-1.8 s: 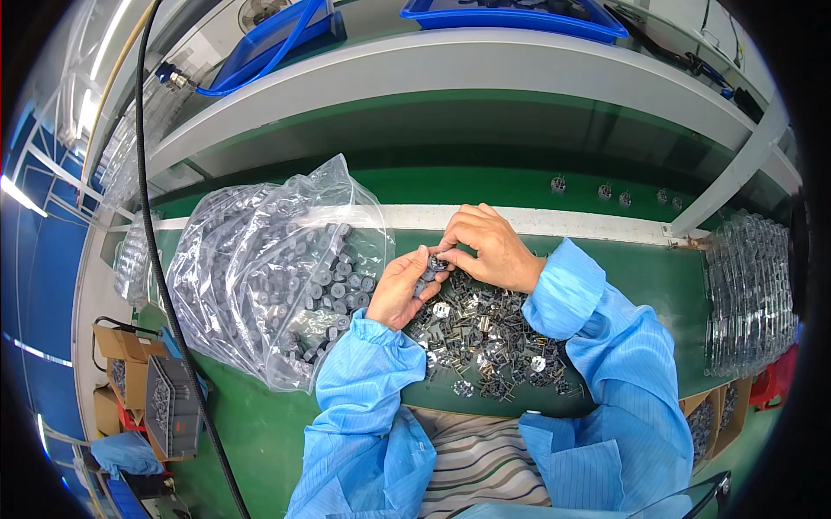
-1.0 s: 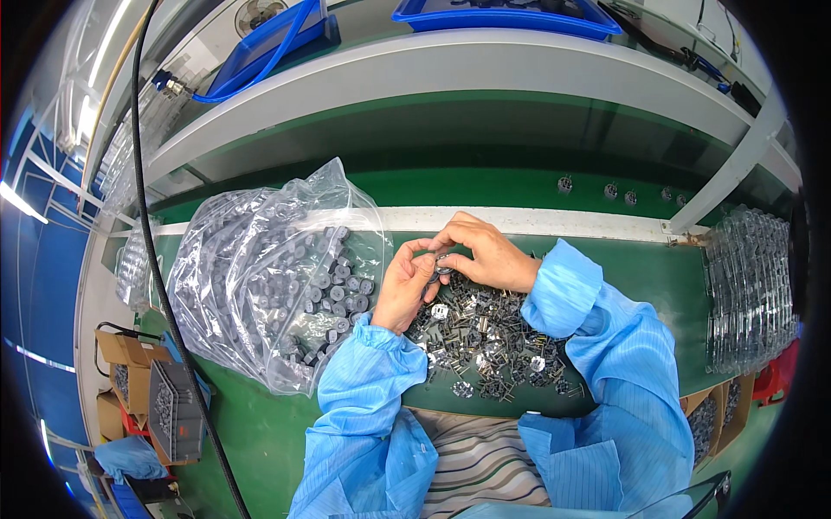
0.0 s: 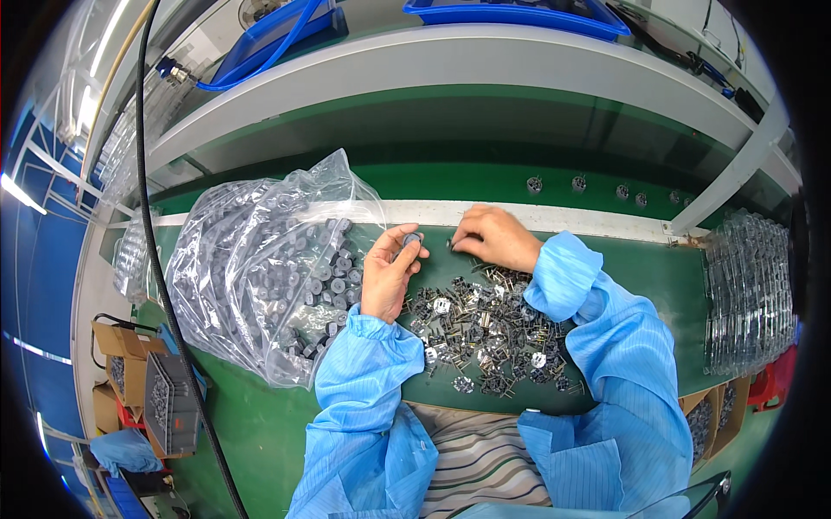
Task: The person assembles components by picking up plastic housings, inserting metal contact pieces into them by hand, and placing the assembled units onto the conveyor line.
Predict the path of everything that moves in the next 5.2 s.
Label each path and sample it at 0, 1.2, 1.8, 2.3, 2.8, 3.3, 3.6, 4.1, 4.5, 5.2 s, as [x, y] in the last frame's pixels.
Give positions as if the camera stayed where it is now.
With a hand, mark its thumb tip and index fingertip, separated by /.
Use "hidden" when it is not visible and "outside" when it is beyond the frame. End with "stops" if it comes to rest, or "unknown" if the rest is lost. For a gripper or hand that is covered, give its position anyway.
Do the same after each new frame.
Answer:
grey round plastic housing: [412, 241] [430, 262] [523, 182] [573, 194] stops
metal contact piece: [452, 244] [444, 257] [523, 181] [572, 192] stops
grey round plastic housing: hidden hidden [402, 245] [413, 241] [412, 239] [433, 251] [434, 251] [448, 240] [527, 177] [547, 185]
metal contact piece: hidden hidden hidden hidden hidden [442, 251] [438, 250] [451, 239] [527, 176] [547, 184]
left hand: [420, 245]/[414, 226] [453, 266]/[441, 251] [415, 241]/[412, 233] [412, 241]/[414, 221] [407, 239]/[417, 223] [438, 263]/[433, 237] [441, 263]/[437, 238] [434, 256]/[430, 236] [396, 254]/[391, 237] [361, 243]/[336, 224]
right hand: [461, 256]/[462, 250] [452, 253]/[453, 246] [520, 180]/[522, 176] [471, 262]/[472, 256] [471, 275]/[473, 268] [446, 248]/[449, 242] [449, 247]/[458, 239] [454, 236]/[454, 225] [532, 176]/[528, 169] [456, 269]/[456, 261]

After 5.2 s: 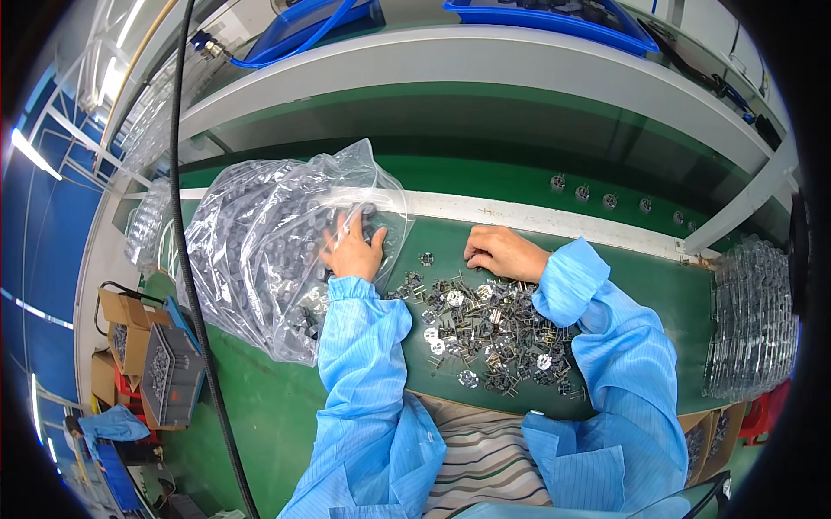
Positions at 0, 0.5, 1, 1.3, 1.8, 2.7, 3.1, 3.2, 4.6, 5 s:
grey round plastic housing: hidden hidden hidden [443, 242] [448, 261] [425, 267] [422, 266] [422, 266] [500, 210] [500, 210]
metal contact piece: hidden hidden hidden [476, 257] [466, 259] [451, 264] [448, 262] [448, 263] [506, 206] [506, 206]
left hand: [379, 232]/[356, 211] [410, 234]/[393, 213] [409, 240]/[401, 220] [431, 249]/[427, 232] [469, 265]/[462, 245] [470, 264]/[464, 244] [466, 265]/[461, 246] [466, 265]/[460, 247] [458, 262]/[461, 241] [463, 266]/[454, 241]
right hand: [471, 266]/[471, 258] [469, 265]/[470, 258] [469, 265]/[473, 258] [471, 250]/[473, 246] [474, 244]/[478, 238] [480, 249]/[485, 242] [476, 262]/[476, 244] [476, 264]/[476, 245] [472, 276]/[468, 272] [484, 249]/[486, 246]

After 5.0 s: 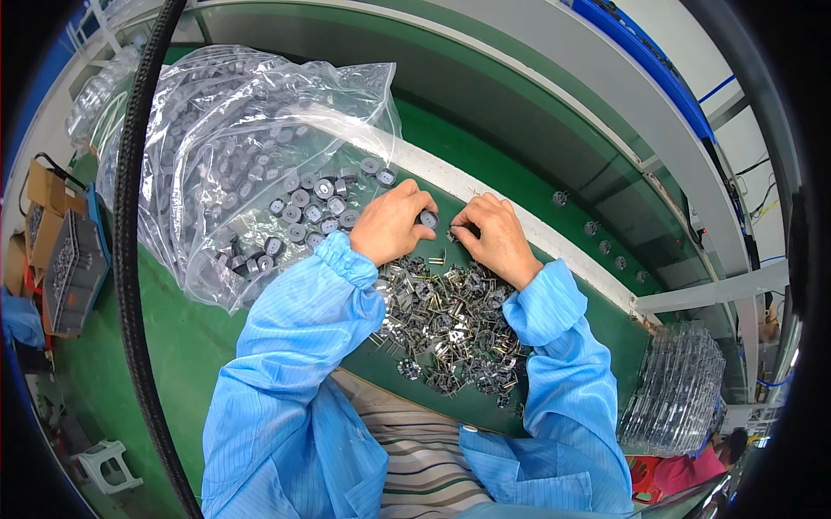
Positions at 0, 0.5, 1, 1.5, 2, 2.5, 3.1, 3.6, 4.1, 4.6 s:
grey round plastic housing: [427, 219] [434, 229] [435, 232] [446, 232] [546, 199] stops
metal contact piece: [453, 235] [441, 230] [439, 232] [448, 231] [546, 197] stops
grey round plastic housing: [386, 176] [386, 176] [386, 176] [390, 179] [395, 183] [402, 193] [430, 224] [434, 228] [436, 226] [539, 193]
metal contact piece: hidden hidden hidden hidden hidden [464, 219] [447, 229] [450, 230] [454, 232] [542, 191]
left hand: [429, 240]/[429, 210] [444, 248]/[435, 219] [441, 248]/[436, 221] [396, 194]/[397, 173] [389, 189]/[395, 174] [390, 201]/[397, 184] [438, 240]/[438, 219] [439, 241]/[440, 220] [436, 237]/[436, 218] [440, 212]/[430, 210]
right hand: [459, 230]/[463, 228] [451, 228]/[459, 224] [453, 233]/[462, 229] [447, 242]/[451, 221] [520, 198]/[528, 184] [472, 234]/[476, 228] [454, 226]/[462, 224] [460, 229]/[462, 222] [452, 246]/[454, 225] [534, 198]/[541, 183]

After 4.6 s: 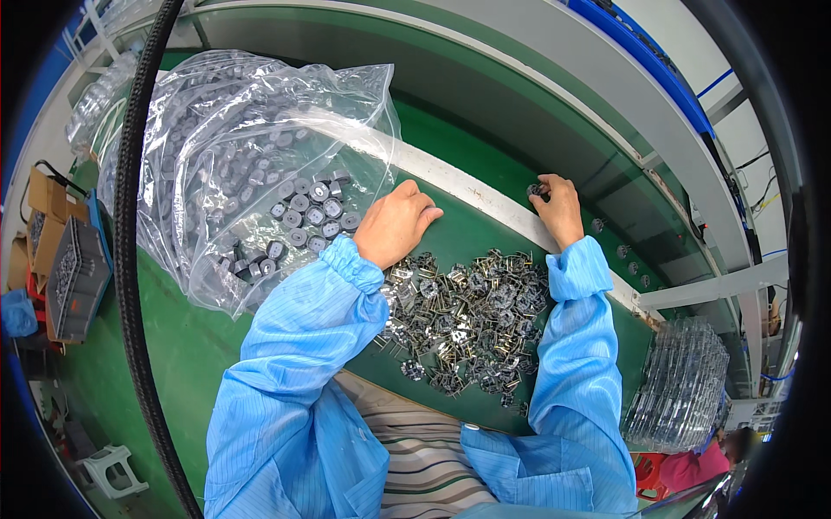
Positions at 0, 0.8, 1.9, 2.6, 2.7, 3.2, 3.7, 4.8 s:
grey round plastic housing: [536, 191] [554, 205] stops
metal contact piece: [539, 189] [554, 204] stops
grey round plastic housing: hidden [421, 221] [429, 221] [437, 228] [436, 228] [435, 228] [434, 229] [534, 189]
metal contact piece: hidden [446, 240] [460, 226] [445, 231] [444, 231] [441, 228] [439, 229] hidden
left hand: [438, 213]/[428, 211] [424, 228]/[435, 210] [434, 238]/[428, 211] [443, 243]/[431, 218] [443, 242]/[431, 218] [443, 244]/[434, 221] [439, 241]/[433, 217] [428, 229]/[438, 211]
right hand: [532, 196]/[538, 181] [457, 242]/[456, 237] [464, 220]/[469, 217] [451, 222]/[457, 217] [450, 221]/[456, 218] [450, 225]/[456, 221] [447, 225]/[455, 216] [512, 193]/[517, 179]

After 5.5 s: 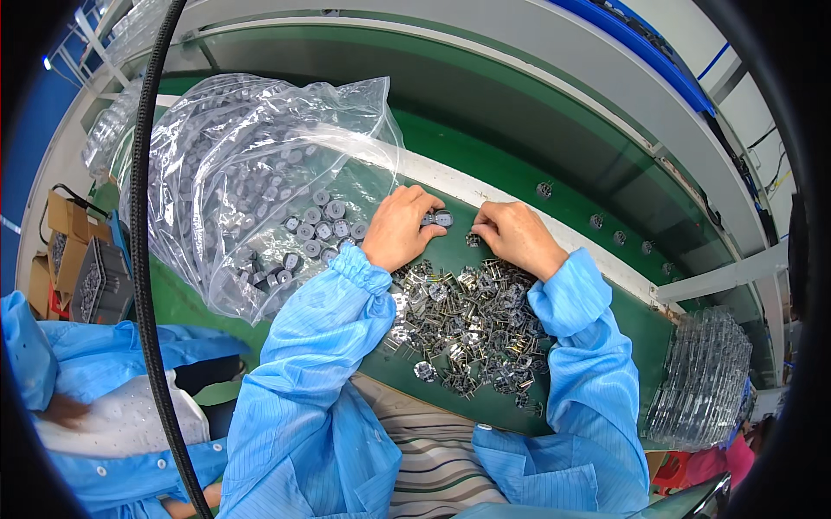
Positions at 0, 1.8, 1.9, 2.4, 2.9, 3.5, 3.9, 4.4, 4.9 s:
grey round plastic housing: [443, 219] [541, 182] [548, 185] [570, 191] stops
metal contact piece: [474, 239] [543, 181] [551, 183] [570, 190] stops
grey round plastic housing: [485, 217] [485, 217] [485, 217] [485, 217] [444, 229] stops
metal contact piece: hidden hidden hidden hidden [476, 235] [477, 225] [475, 230] [446, 225] [448, 224]
left hand: [441, 231]/[437, 211] [442, 242]/[438, 217] [440, 241]/[433, 215] [427, 228]/[434, 204] [444, 241]/[450, 224] [442, 241]/[443, 217] [444, 240]/[442, 215] [441, 238]/[438, 214] [426, 233]/[423, 208]
right hand: [477, 231]/[483, 225] [529, 191]/[535, 165] [546, 187]/[550, 165] [478, 231]/[482, 212] [480, 230]/[484, 226] [484, 217]/[483, 210] [475, 227]/[475, 220] [449, 222]/[456, 216] [444, 237]/[450, 216]

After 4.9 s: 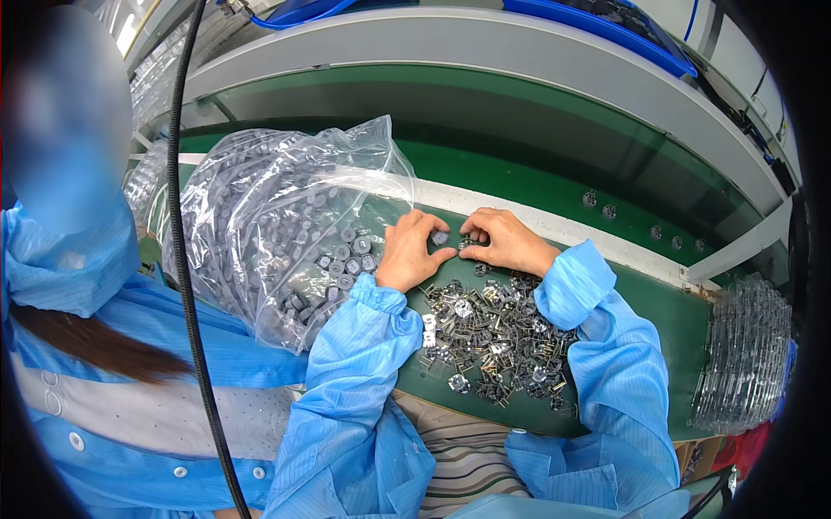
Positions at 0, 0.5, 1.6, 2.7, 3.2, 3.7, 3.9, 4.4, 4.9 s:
grey round plastic housing: [466, 241] [534, 182] hidden hidden hidden hidden hidden hidden hidden
metal contact piece: [469, 240] [536, 181] hidden hidden hidden hidden hidden hidden hidden
grey round plastic housing: [440, 239] [430, 235] [445, 235] [450, 236] [487, 215] hidden hidden hidden hidden
metal contact piece: hidden hidden [478, 229] [472, 226] [488, 213] hidden hidden hidden hidden
left hand: [450, 252]/[443, 229] [448, 247]/[435, 220] [457, 243]/[445, 221] [464, 241]/[454, 225] [471, 267]/[465, 261] [451, 241]/[448, 222] [446, 260]/[443, 245] [366, 179]/[354, 154] [415, 295]/[392, 286]
right hand: [466, 253]/[470, 233] [535, 189]/[540, 180] [488, 233]/[479, 226] [483, 229]/[475, 219] [490, 221]/[485, 213] [485, 224]/[484, 214] [468, 244]/[460, 236] [439, 192]/[443, 192] [445, 201]/[450, 196]

